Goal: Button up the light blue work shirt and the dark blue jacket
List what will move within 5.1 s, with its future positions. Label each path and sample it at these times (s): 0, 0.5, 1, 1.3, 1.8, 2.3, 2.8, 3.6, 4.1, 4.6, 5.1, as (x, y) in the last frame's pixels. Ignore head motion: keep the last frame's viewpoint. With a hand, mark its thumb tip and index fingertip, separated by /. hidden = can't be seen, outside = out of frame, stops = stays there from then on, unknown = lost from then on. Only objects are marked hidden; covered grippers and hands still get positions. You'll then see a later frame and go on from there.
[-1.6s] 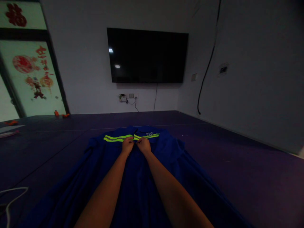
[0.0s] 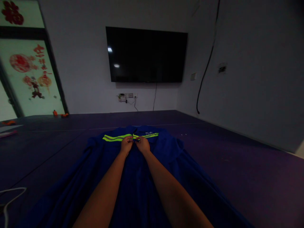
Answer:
blue work shirt with neon stripes: (136, 175) (136, 176) (136, 176) (136, 176) (136, 175) (136, 176) (137, 179) (138, 181) stops
left hand: (132, 142)/(133, 137) (133, 142)/(134, 138) (134, 142)/(135, 138) (134, 142)/(134, 138) (135, 142)/(134, 138) (134, 141)/(134, 138) (134, 144)/(134, 141) (133, 157)/(136, 155) stops
right hand: (136, 143)/(136, 140) (136, 142)/(136, 141) (138, 141)/(137, 141) (136, 141)/(137, 142) (137, 140)/(137, 142) (137, 141)/(136, 142) (140, 150)/(135, 148) (135, 157)/(140, 156) stops

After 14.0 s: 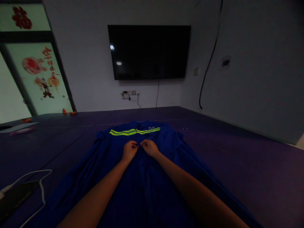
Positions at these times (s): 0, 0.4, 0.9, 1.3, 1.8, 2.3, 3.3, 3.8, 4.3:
blue work shirt with neon stripes: (142, 171) (141, 171) (141, 171) (142, 173) (143, 178) stops
left hand: (138, 147)/(138, 145) (139, 147)/(138, 145) (139, 147)/(138, 146) (140, 148)/(138, 149) (137, 160)/(137, 162) (139, 169)/(142, 168) (136, 169)/(140, 170) (140, 166)/(141, 167) (141, 163)/(142, 167)
right hand: (141, 144)/(141, 146) (141, 144)/(141, 146) (141, 144)/(141, 146) (141, 148)/(138, 145) (145, 162)/(141, 162) (144, 166)/(144, 167) (146, 167)/(141, 168) (146, 166)/(144, 166) (146, 166)/(144, 167)

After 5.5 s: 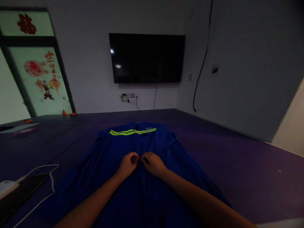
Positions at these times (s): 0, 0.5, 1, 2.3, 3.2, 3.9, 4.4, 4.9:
left hand: (137, 163)/(140, 160) (136, 163)/(140, 159) (136, 161)/(140, 157) (138, 161)/(140, 156) stops

